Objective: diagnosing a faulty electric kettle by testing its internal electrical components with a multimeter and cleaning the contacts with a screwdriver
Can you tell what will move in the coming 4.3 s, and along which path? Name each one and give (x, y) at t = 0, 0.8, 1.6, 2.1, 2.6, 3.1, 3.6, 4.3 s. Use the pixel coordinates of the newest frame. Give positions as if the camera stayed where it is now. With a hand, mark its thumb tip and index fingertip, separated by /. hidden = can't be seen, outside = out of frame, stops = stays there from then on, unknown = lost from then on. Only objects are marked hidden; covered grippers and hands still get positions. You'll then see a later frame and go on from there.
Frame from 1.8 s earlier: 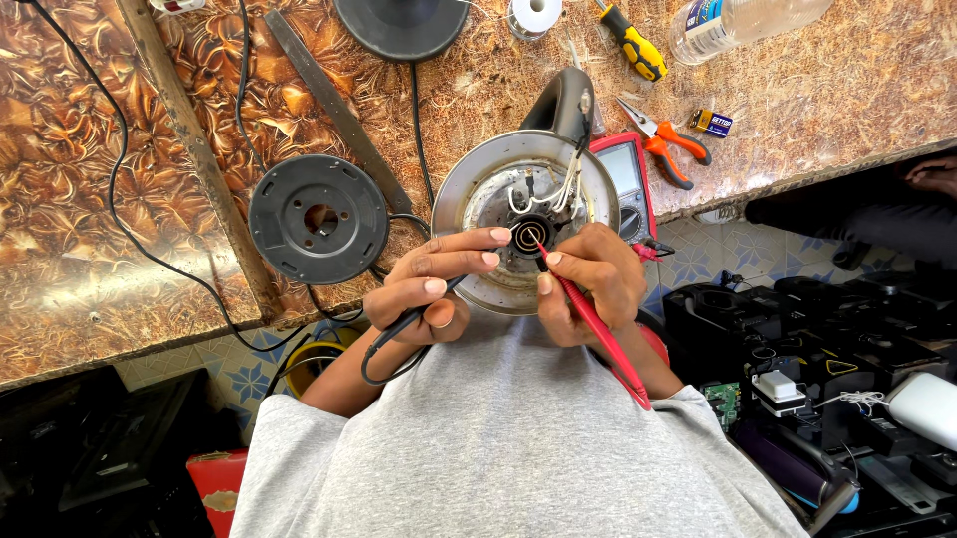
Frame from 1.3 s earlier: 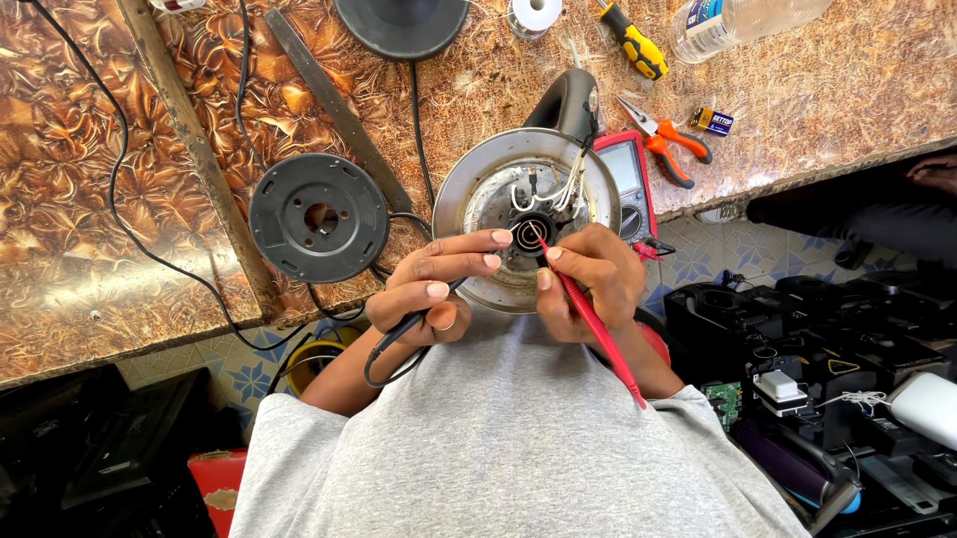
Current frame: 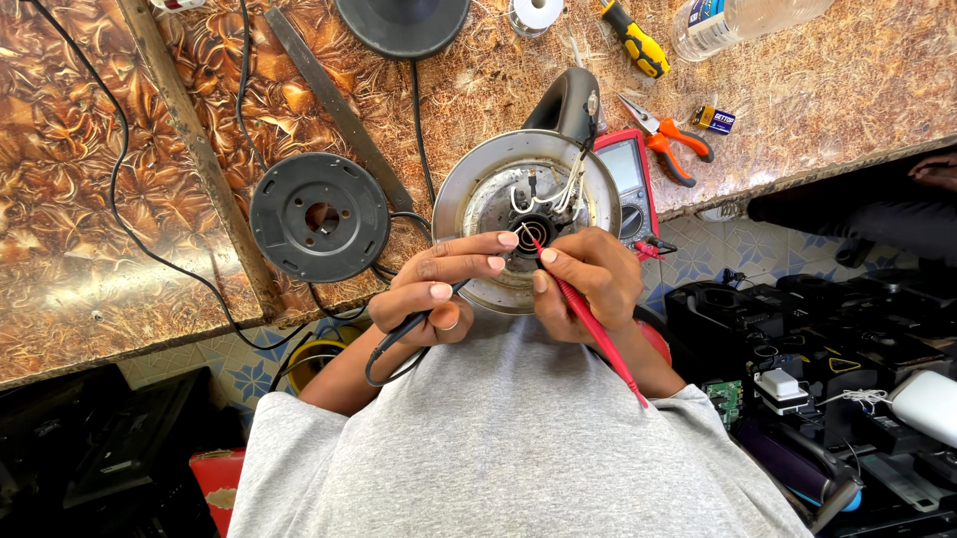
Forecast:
red multimeter probe: (585, 312) (588, 319) (611, 317) (644, 253) (636, 256) (634, 258) (635, 256) (647, 301)
black multimeter probe: (429, 306) (427, 310) (460, 267) (454, 268) (452, 265) (451, 272) (450, 275) (444, 287)
left hand: (448, 324)/(449, 293) (445, 328)/(449, 297) (451, 310)/(450, 273) (454, 309)/(455, 269) (450, 304)/(455, 264) (454, 306)/(455, 267) (451, 311)/(452, 270) (446, 317)/(454, 277)
right hand: (537, 271)/(542, 255) (540, 279)/(546, 262) (562, 293)/(563, 272) (650, 216)/(636, 194) (632, 225)/(623, 208) (622, 224)/(622, 213) (623, 220)/(625, 209) (617, 292)/(620, 248)

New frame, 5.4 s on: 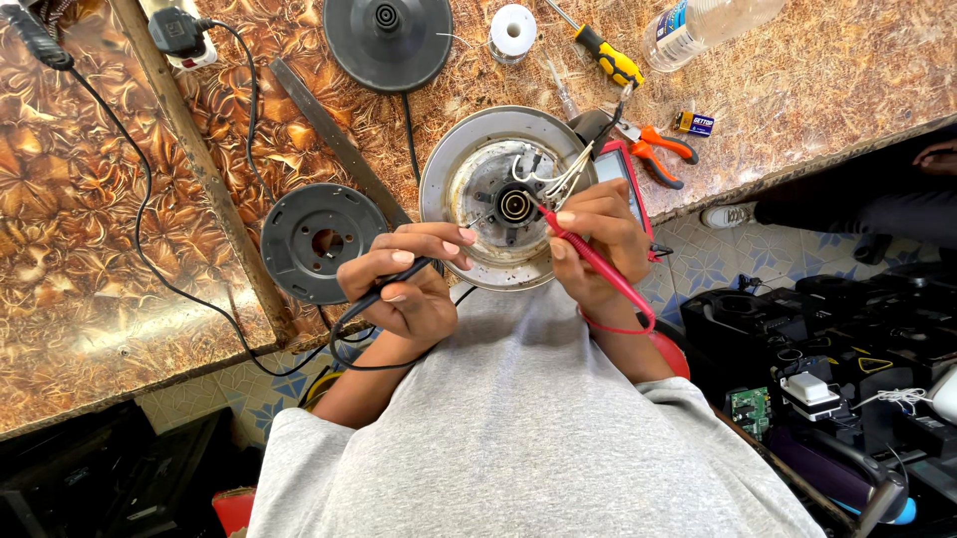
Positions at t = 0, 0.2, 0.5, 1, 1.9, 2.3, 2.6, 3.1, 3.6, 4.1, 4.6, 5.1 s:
steel electric kettle with black handle: (508, 194) (501, 191) (494, 218) stops
red multimeter probe: (589, 257) (601, 270) (596, 278) (588, 288) (583, 293) (584, 295) (575, 298) stops
black multimeter probe: (398, 279) (391, 292) (393, 304) (406, 309) (405, 308) (408, 311) (410, 311) (412, 315) (410, 319) stops
left hand: (387, 303)/(408, 264) (382, 319)/(404, 276) (384, 340)/(405, 292) (402, 338)/(421, 292) (407, 336)/(429, 289) (412, 337)/(430, 289) (412, 338)/(427, 291) (414, 343)/(428, 296) (415, 348)/(429, 298) (419, 346)/(431, 300) (406, 346)/(424, 304) (406, 344)/(423, 302)
right hand: (555, 237)/(560, 222) (573, 252)/(567, 234) (571, 258)/(561, 242) (557, 263)/(545, 249) (550, 271)/(539, 255) (550, 271)/(537, 255) (537, 276)/(528, 259) (539, 275)/(528, 259) (539, 276)/(525, 260) (539, 277)/(522, 261) (548, 281)/(533, 264) (539, 278)/(527, 263)

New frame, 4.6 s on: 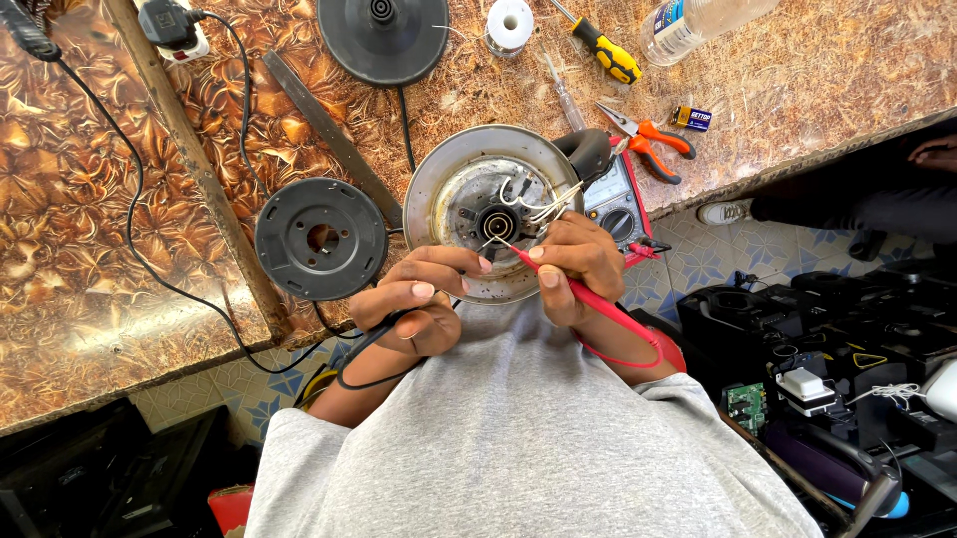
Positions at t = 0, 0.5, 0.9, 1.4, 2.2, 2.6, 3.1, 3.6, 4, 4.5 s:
steel electric kettle with black handle: (495, 209) (495, 209) (495, 209) (495, 209) (495, 209) (476, 240) stops
red multimeter probe: (582, 293) (576, 293) (576, 294) (570, 290) (574, 291) (590, 311) (603, 298) (601, 303) (605, 302) (593, 304)
black multimeter probe: (404, 308) (403, 308) (404, 311) (404, 312) (405, 313) (313, 202) (467, 124) (478, 131) stops
left hand: (405, 337)/(424, 295) (405, 336)/(422, 293) (403, 341)/(421, 298) (407, 340)/(424, 297) (409, 343)/(429, 298) (343, 132)/(365, 115) (474, 146)/(510, 103) (488, 141)/(504, 122) (486, 140)/(504, 121) (494, 138)/(507, 119)
right hand: (548, 273)/(533, 256) (539, 270)/(527, 255) (539, 269)/(524, 256) (534, 266)/(525, 247) (538, 265)/(526, 250) (555, 309)/(529, 302) (554, 299)/(530, 296) (548, 306)/(524, 304) (549, 303)/(524, 301) (543, 302)/(523, 295)

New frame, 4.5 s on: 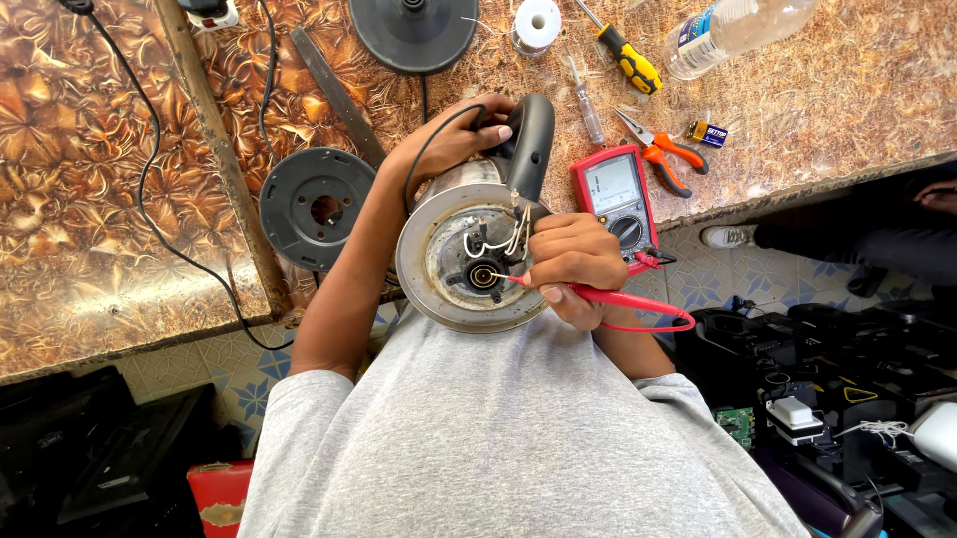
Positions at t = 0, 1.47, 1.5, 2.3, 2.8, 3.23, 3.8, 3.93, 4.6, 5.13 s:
red multimeter probe: (595, 294) (591, 271) (591, 271) (586, 277) (582, 280) (586, 277) (596, 248) (587, 250) (590, 289) (585, 292)
black multimeter probe: (495, 118) (382, 296) (382, 296) (381, 304) (377, 305) (379, 303) (384, 288) (387, 286) (392, 280) (394, 282)
left hand: (509, 131)/(524, 113) (373, 334)/(459, 279) (377, 335)/(462, 280) (377, 330)/(454, 283) (370, 332)/(449, 285) (378, 327)/(454, 283) (357, 331)/(453, 271) (355, 331)/(451, 267) (358, 327)/(449, 263) (364, 328)/(454, 264)
right hand: (547, 287)/(526, 281) (543, 257)/(521, 256) (543, 256)/(521, 256) (536, 264)/(515, 263) (534, 266)/(511, 265) (537, 262)/(514, 260) (559, 247)/(561, 231) (555, 248)/(558, 229) (539, 271)/(526, 258) (535, 269)/(523, 257)

